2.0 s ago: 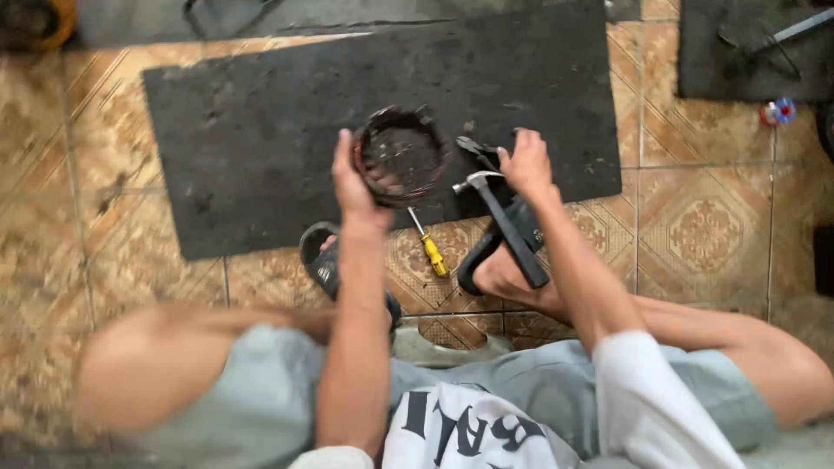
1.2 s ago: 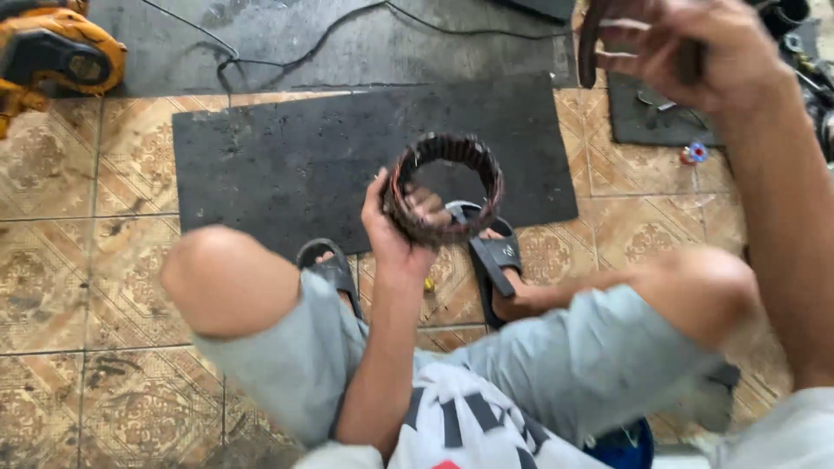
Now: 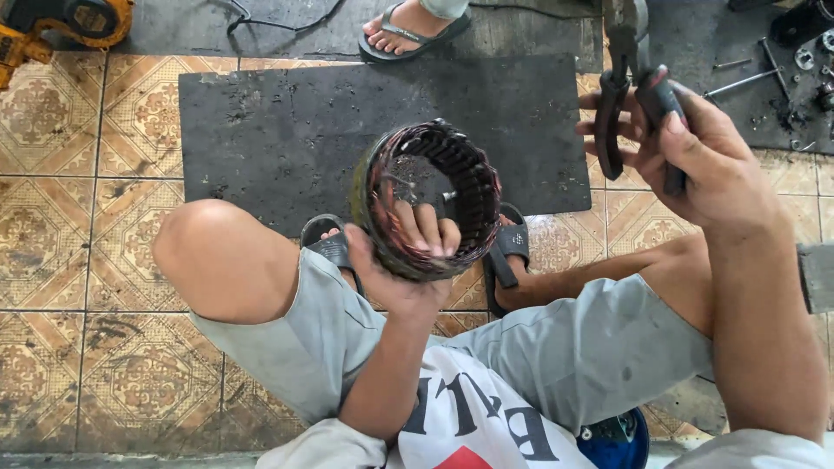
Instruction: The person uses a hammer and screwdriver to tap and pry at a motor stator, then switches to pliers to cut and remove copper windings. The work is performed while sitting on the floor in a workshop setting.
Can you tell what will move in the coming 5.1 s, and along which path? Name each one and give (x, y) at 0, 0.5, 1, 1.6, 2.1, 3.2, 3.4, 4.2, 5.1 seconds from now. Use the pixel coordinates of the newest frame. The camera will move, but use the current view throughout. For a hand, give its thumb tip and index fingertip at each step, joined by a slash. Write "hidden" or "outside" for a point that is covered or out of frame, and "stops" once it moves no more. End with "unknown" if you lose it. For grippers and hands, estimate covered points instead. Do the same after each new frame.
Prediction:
motor stator with copper windings: (427, 199) (430, 194) (448, 201) (464, 213) (455, 206) (436, 198) (435, 200) (450, 201) (456, 207)
cutting pliers with black and red handles: (635, 91) (639, 85) (624, 93) (629, 94) (613, 121) (537, 157) (543, 162) (571, 156) (585, 163)
left hand: (349, 227)/(410, 237) (342, 196)/(380, 216) (463, 248)/(472, 214) (479, 278)/(473, 244) (365, 215)/(410, 239) (368, 210)/(424, 237) (372, 199)/(415, 204) (366, 201)/(409, 234) (373, 220)/(417, 246)
right hand: (665, 129)/(608, 91) (665, 123)/(631, 81) (624, 133)/(609, 117) (634, 136)/(616, 111) (598, 163)/(610, 137) (545, 184)/(557, 162) (539, 191)/(580, 143) (584, 163)/(614, 201) (596, 193)/(602, 193)

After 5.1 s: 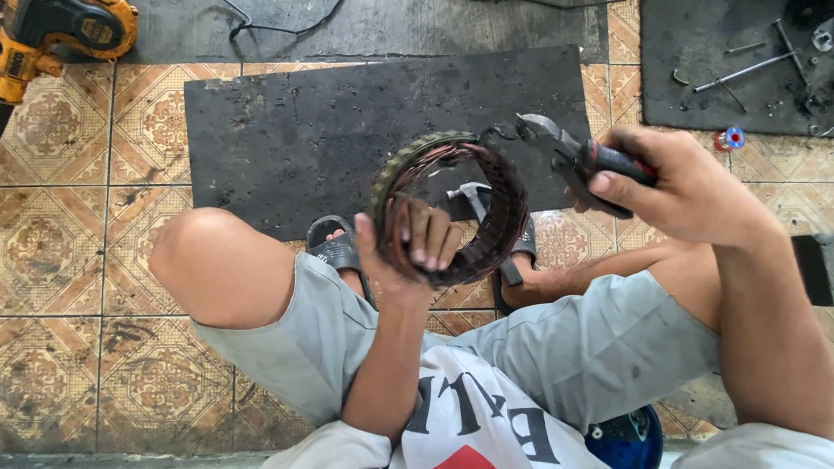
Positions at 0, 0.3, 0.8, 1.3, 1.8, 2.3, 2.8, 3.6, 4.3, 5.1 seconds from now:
motor stator with copper windings: (448, 207) (461, 215) (460, 217) (455, 219) (447, 208) (449, 208) (460, 210) (479, 269) (464, 262) (447, 200)
cutting pliers with black and red handles: (581, 158) (589, 212) (580, 217) (581, 215) (582, 209) stops
left hand: (364, 222)/(410, 247) (450, 277)/(459, 237) (467, 292)/(453, 280) (427, 271)/(450, 243) (346, 201)/(391, 227) (349, 199)/(399, 224) (414, 242)/(445, 213) (415, 338)/(425, 305) (362, 285)/(409, 288) (358, 201)/(404, 235)
right hand: (593, 188)/(600, 188) (604, 238)/(626, 231) (594, 239)/(608, 232) (593, 238)/(610, 232) (594, 230)/(621, 227) (593, 229)/(618, 223) (593, 229)/(616, 224) (591, 228)/(615, 227) (592, 229)/(615, 225) (594, 228)/(624, 225)

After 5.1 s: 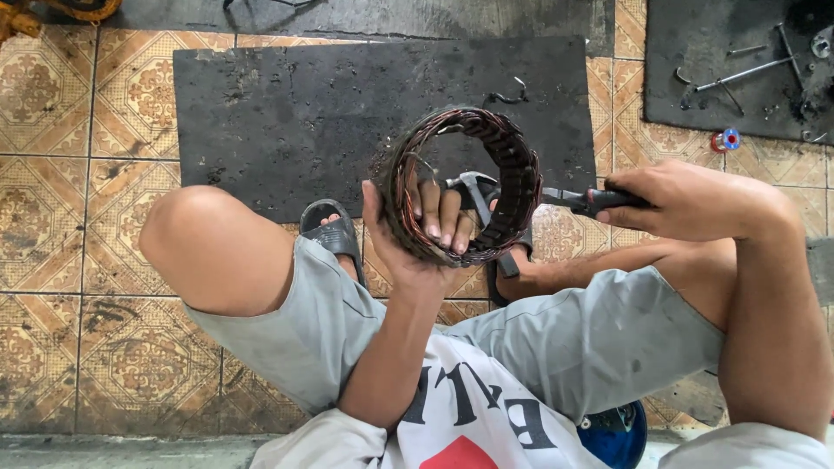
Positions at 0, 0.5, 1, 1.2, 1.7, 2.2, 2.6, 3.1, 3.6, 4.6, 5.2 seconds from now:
motor stator with copper windings: (463, 186) (453, 204) (454, 236) (446, 221) (391, 164) (407, 174) (423, 184) (407, 165) stops
cutting pliers with black and red handles: (594, 201) (594, 201) (593, 203) (612, 186) (509, 260) (497, 278) (503, 285) (505, 244) (522, 220) (504, 240) (528, 128)
left hand: (369, 184)/(418, 222) (352, 225)/(425, 267) (350, 215)/(401, 269) (339, 217)/(397, 263) (355, 193)/(392, 183) (365, 222)/(379, 195) (366, 232)/(375, 221) (362, 194)/(387, 200) (367, 173)/(412, 183) (364, 196)/(393, 198) (398, 173)/(397, 159)
right hand: (603, 222)/(633, 220) (605, 223)/(638, 220) (610, 221)/(637, 216) (631, 204)/(645, 206) (543, 277)/(526, 286) (522, 285)/(519, 300) (509, 287)/(504, 313) (504, 268)/(531, 266) (529, 232)/(544, 215) (517, 255)/(532, 271) (535, 145)/(546, 130)

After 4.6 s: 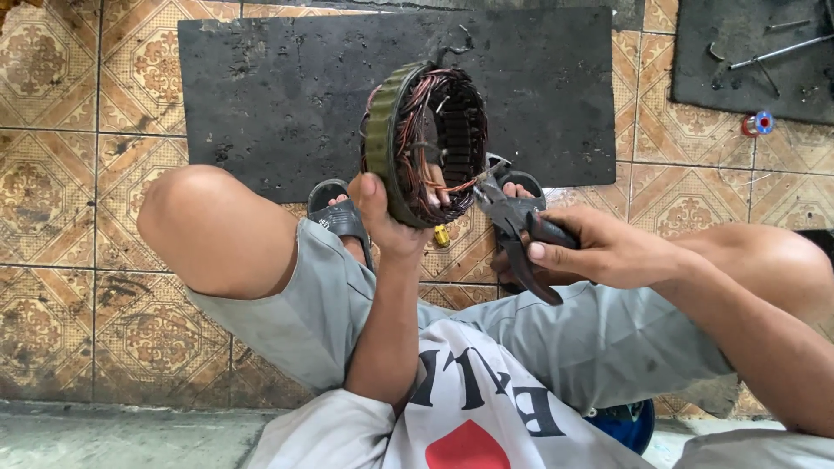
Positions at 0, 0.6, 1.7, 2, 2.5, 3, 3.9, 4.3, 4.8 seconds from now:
motor stator with copper windings: (424, 143) (421, 140) (452, 85) (433, 84) (431, 92) (435, 93) (446, 93) (462, 112) (432, 88)
cutting pliers with black and red handles: (517, 227) (545, 107) (550, 119) (555, 134) stops
left hand: (371, 177)/(400, 180) (407, 153)/(406, 138) (456, 24)/(461, 61) (453, 16)/(445, 54) (451, 24)/(443, 62) (452, 34)/(443, 70) (461, 106)/(447, 115) (470, 136)/(456, 133) (418, 69)/(417, 93)
right hand: (529, 242)/(544, 259) (552, 125)/(564, 110) (518, 112)/(515, 104) (515, 106)/(509, 94) (515, 104)/(501, 113) (516, 103)/(507, 107) (506, 143)/(512, 159) (497, 171)/(503, 181) (511, 117)/(495, 130)

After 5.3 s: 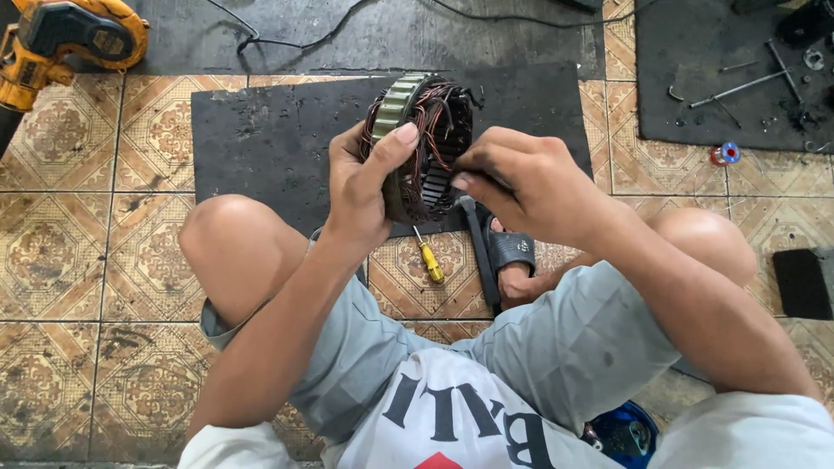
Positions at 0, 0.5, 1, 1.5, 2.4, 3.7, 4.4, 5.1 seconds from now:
motor stator with copper windings: (417, 147) (413, 142) (403, 140) (409, 141) (415, 147) (412, 144) (408, 147) (380, 152)
cutting pliers with black and red handles: (507, 171) (507, 171) (507, 171) hidden hidden hidden hidden (488, 169)
left hand: (409, 131)/(415, 138) (401, 124)/(406, 137) (379, 118)/(391, 142) (389, 127)/(400, 129) (402, 128)/(402, 152) (381, 114)/(397, 131) (399, 120)/(409, 131) (379, 93)/(373, 108)
right hand: (461, 181)/(463, 164) (458, 179)/(479, 167) (466, 174)/(479, 154) (484, 166)/(508, 176) (484, 177)/(478, 171) (477, 163)/(461, 152) (458, 164)/(479, 167) (499, 182)/(508, 155)

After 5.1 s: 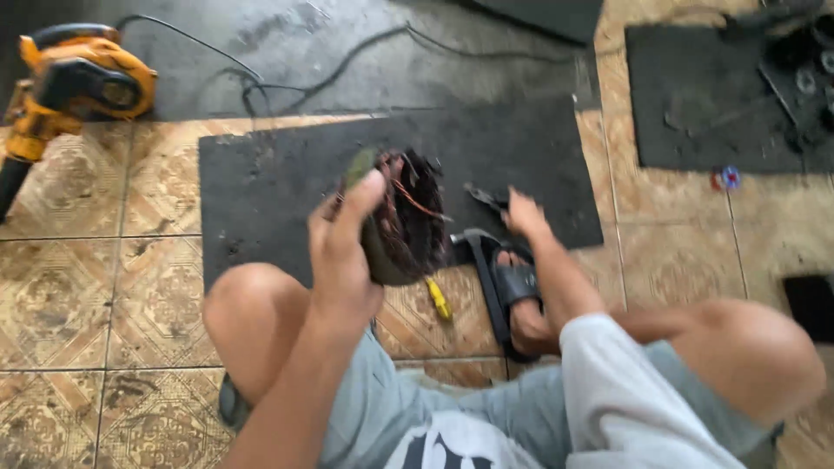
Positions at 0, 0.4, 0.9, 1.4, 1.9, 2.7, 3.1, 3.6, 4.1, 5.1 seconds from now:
motor stator with copper windings: (395, 216) (414, 207) (416, 210) (399, 229) (404, 233) (432, 273) (428, 252) (418, 244) (441, 260) (418, 250)
cutting pliers with black and red handles: (493, 202) (505, 182) (637, 165) (487, 322) (493, 314) (530, 291) (545, 261) (521, 358) (514, 369) (553, 308)
left hand: (395, 165)/(386, 170) (416, 151)/(415, 168) (410, 192)/(421, 195) (420, 218)/(414, 232) (419, 230)/(417, 244) (434, 233)/(436, 247) (414, 225)/(433, 221) (396, 233)/(396, 238) (412, 251)/(418, 259) (403, 226)/(410, 242)
right hand: (503, 213)/(511, 186) (504, 188)/(516, 196) (699, 204)/(675, 206) (536, 311)/(525, 328) (542, 328)/(478, 330) (541, 305)/(554, 260) (567, 308)/(556, 240) (564, 392)/(493, 346) (558, 414)/(486, 363) (554, 348)/(527, 281)

